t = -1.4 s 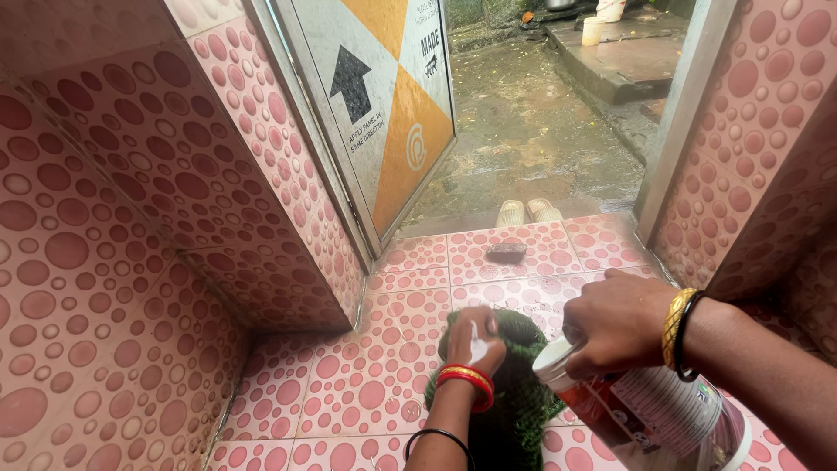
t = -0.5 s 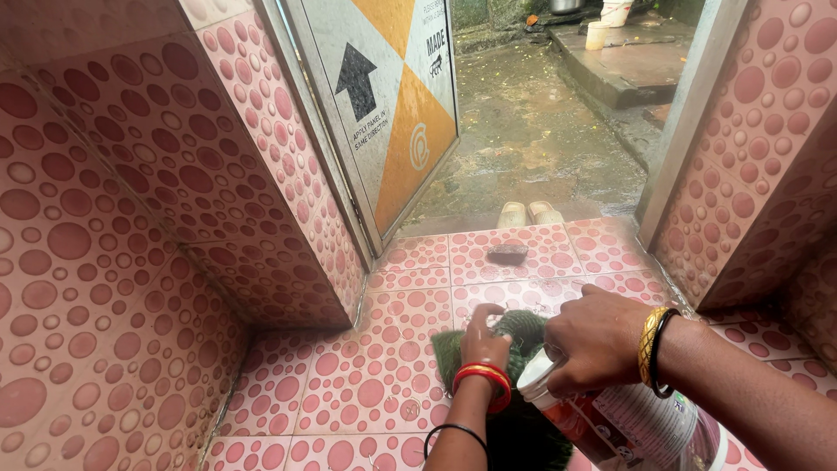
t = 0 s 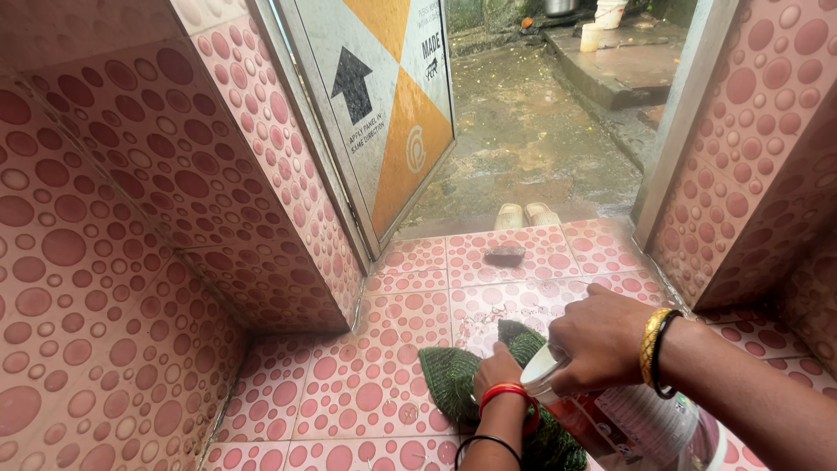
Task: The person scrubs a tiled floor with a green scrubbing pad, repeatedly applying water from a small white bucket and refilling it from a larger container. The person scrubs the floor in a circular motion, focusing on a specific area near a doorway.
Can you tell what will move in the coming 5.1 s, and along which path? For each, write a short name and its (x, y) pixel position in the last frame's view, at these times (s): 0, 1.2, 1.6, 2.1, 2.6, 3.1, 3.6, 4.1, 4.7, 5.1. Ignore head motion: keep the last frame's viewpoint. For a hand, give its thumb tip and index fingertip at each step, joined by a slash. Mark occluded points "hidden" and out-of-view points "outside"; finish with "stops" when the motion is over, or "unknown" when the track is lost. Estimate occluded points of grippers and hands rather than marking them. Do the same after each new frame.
green knitted cloth: (530, 412) (531, 404) (523, 399) (527, 403) (525, 387) (528, 398) (534, 424) (543, 396) (518, 421) (536, 399)
small white plastic bucket: (630, 421) (645, 418) (630, 424) (633, 406) (616, 396) (631, 406) (621, 410) (641, 391) (615, 407) (637, 394)
left hand: (515, 364)/(504, 358) (507, 366)/(486, 348) (523, 402)/(516, 365) (508, 372)/(509, 354) (496, 381)/(509, 336) (500, 354)/(502, 359) (519, 352)/(529, 343) (536, 308)/(529, 307) (553, 369)/(550, 367) (553, 306)/(537, 299)
right hand: (563, 387)/(599, 368) (571, 372)/(610, 361) (558, 397)/(595, 377) (571, 371)/(598, 349) (569, 374)/(591, 353) (580, 380)/(602, 365) (549, 389)/(585, 367) (566, 339)/(604, 327) (552, 346)/(586, 344) (573, 324)/(597, 319)

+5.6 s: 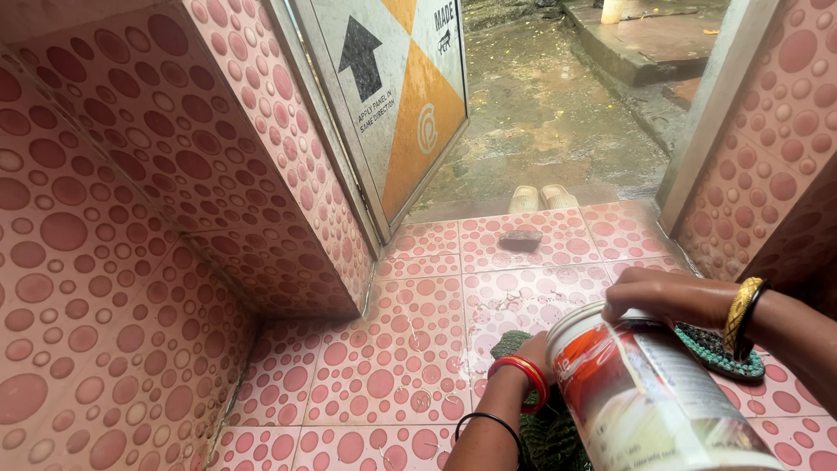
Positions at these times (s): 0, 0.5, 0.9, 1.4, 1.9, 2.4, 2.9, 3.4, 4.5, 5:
green knitted cloth: (547, 425) (579, 426) (576, 405) (588, 393) (581, 390) (574, 392) (584, 346) (583, 400) (564, 405) (546, 366)
small white plastic bucket: (654, 399) (630, 321) (470, 283) (396, 331) (413, 374) (412, 359) stops
left hand: (572, 362)/(562, 354) (564, 336)/(556, 331) (576, 356)/(569, 342) (543, 348)/(530, 335) (541, 349)/(532, 338) (551, 297)/(547, 293) (535, 234)/(534, 231) (524, 389)/(504, 348) (588, 377)/(564, 372) (587, 328)/(546, 316)
right hand: (611, 302)/(622, 325) (632, 251)/(617, 264) (502, 267)/(499, 277) (405, 360)/(404, 362) (428, 381)/(422, 372) (586, 362)/(555, 316) (600, 302)/(587, 271) (588, 444)/(587, 399) (591, 387)/(589, 372) (595, 349)/(572, 336)

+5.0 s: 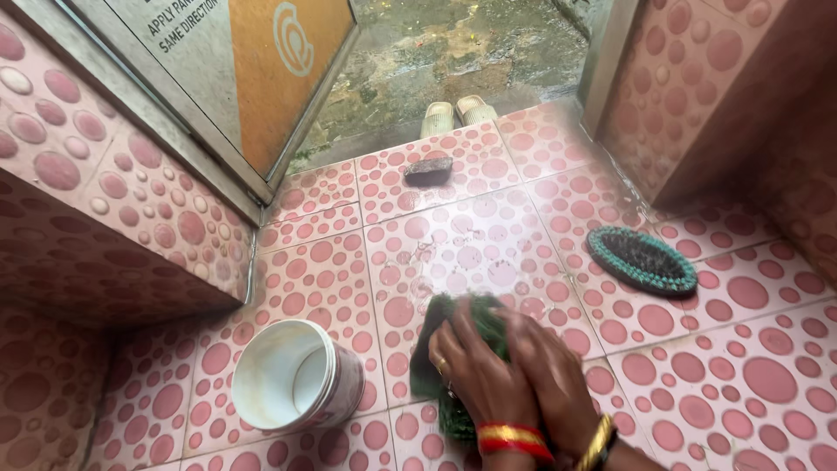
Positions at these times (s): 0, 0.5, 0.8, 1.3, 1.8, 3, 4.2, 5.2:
green knitted cloth: (471, 366) (529, 372) (521, 359) (513, 376) (516, 367) (527, 363) (533, 381) (532, 370)
left hand: (517, 309)/(467, 296) (511, 314)/(490, 307) (496, 295)/(446, 282) (523, 373)/(505, 373) (479, 298)/(445, 305) (479, 281)/(487, 302) (496, 329)/(485, 348) (491, 317)/(464, 316)
right hand: (528, 339)/(502, 315) (524, 326)/(516, 305) (497, 297)/(505, 290) (530, 387)/(525, 361) (506, 311)/(524, 282) (544, 269)/(513, 286) (510, 343)/(510, 319) (513, 311)/(526, 304)

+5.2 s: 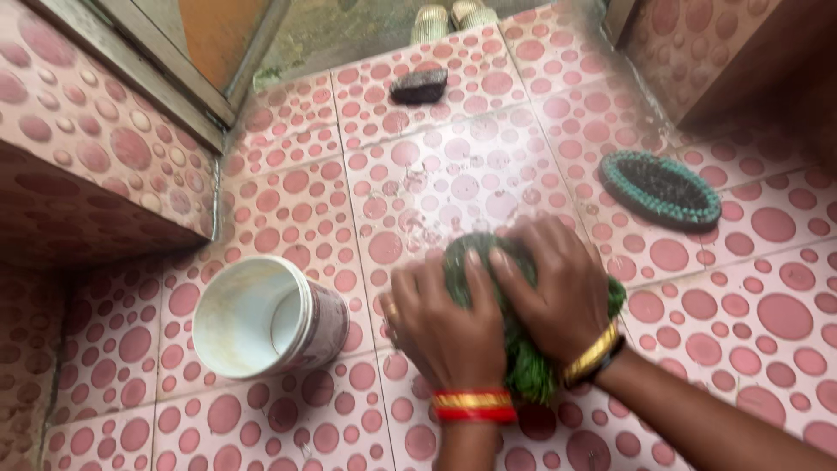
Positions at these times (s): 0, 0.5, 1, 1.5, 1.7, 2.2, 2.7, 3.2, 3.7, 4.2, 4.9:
green knitted cloth: (517, 321) (524, 327) (552, 363) (542, 359) (551, 365) (555, 367) (544, 357) (544, 339) (532, 349) (534, 324) (528, 327)
left hand: (472, 263)/(443, 263) (490, 248)/(461, 247) (471, 247)/(463, 269) (481, 245)/(443, 243) (477, 263)/(412, 261) (526, 321)/(485, 293) (469, 233)/(455, 230) (547, 314)/(503, 277) (478, 229)/(444, 223) (513, 251)/(488, 253) (488, 224)/(440, 203)
right hand: (498, 256)/(513, 248) (502, 250)/(515, 248) (493, 246)/(514, 252) (499, 257)/(503, 246) (492, 264)/(507, 242) (535, 319)/(528, 289) (482, 251)/(492, 233) (553, 305)/(541, 282) (488, 235)/(497, 227) (533, 255)/(521, 246) (498, 206)/(502, 209)

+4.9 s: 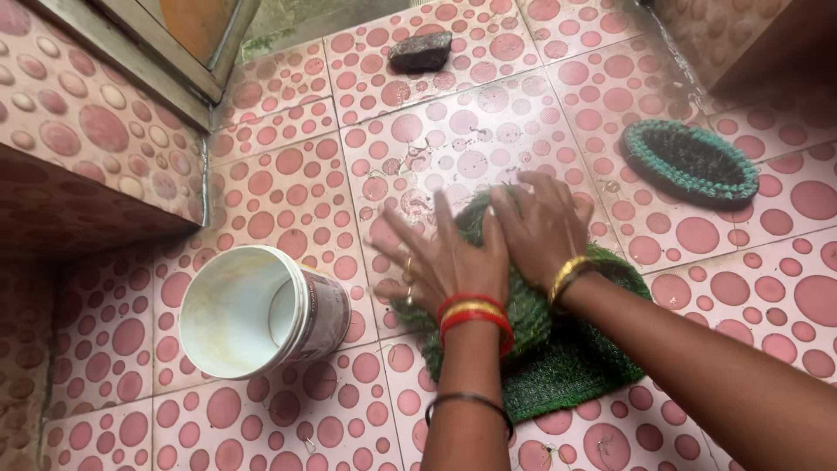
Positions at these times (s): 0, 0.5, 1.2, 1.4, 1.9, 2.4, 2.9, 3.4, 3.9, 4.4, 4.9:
green knitted cloth: (530, 321) (539, 329) (536, 341) (515, 323) (539, 310) (524, 314) (530, 288) (542, 318) (523, 288) (513, 309) (532, 304)
left hand: (486, 212)/(434, 190) (531, 284)/(521, 295) (492, 242)/(463, 258) (518, 246)/(499, 264) (511, 206)/(440, 186) (521, 243)/(497, 264) (502, 200)/(457, 179) (523, 230)/(495, 242) (498, 208)/(430, 191) (524, 233)/(517, 252) (520, 232)/(444, 214)
right hand: (496, 191)/(502, 194) (556, 280)/(551, 267) (515, 253)/(529, 259) (551, 242)/(534, 272) (530, 208)/(540, 192) (548, 236)/(534, 243) (521, 199)/(524, 189) (549, 232)/(532, 237) (534, 210)/(528, 193) (534, 255)/(525, 241) (531, 241)/(527, 225)

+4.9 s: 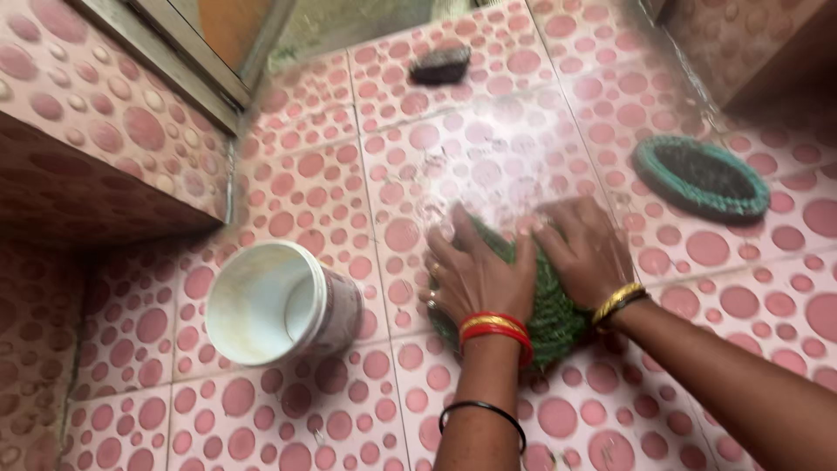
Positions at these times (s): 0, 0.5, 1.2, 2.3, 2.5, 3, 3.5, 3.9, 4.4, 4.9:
green knitted cloth: (536, 294) (531, 305) (530, 302) (525, 275) (532, 282) (536, 284) (539, 251) (543, 283) (533, 280) (536, 264)
left hand: (526, 223)/(453, 205) (516, 233)/(494, 242) (522, 243)/(509, 265) (557, 233)/(530, 246) (538, 203)/(515, 221) (524, 213)/(472, 201) (562, 206)/(498, 185) (525, 229)/(503, 246) (524, 220)/(495, 231) (555, 209)/(486, 184)
right hand: (538, 233)/(534, 218) (529, 232)/(544, 248) (549, 236)/(561, 256) (540, 229)/(548, 235) (532, 205)/(537, 218) (533, 216)/(536, 213) (550, 178)/(532, 171) (532, 217)/(543, 228) (530, 214)/(540, 221) (546, 196)/(535, 177)

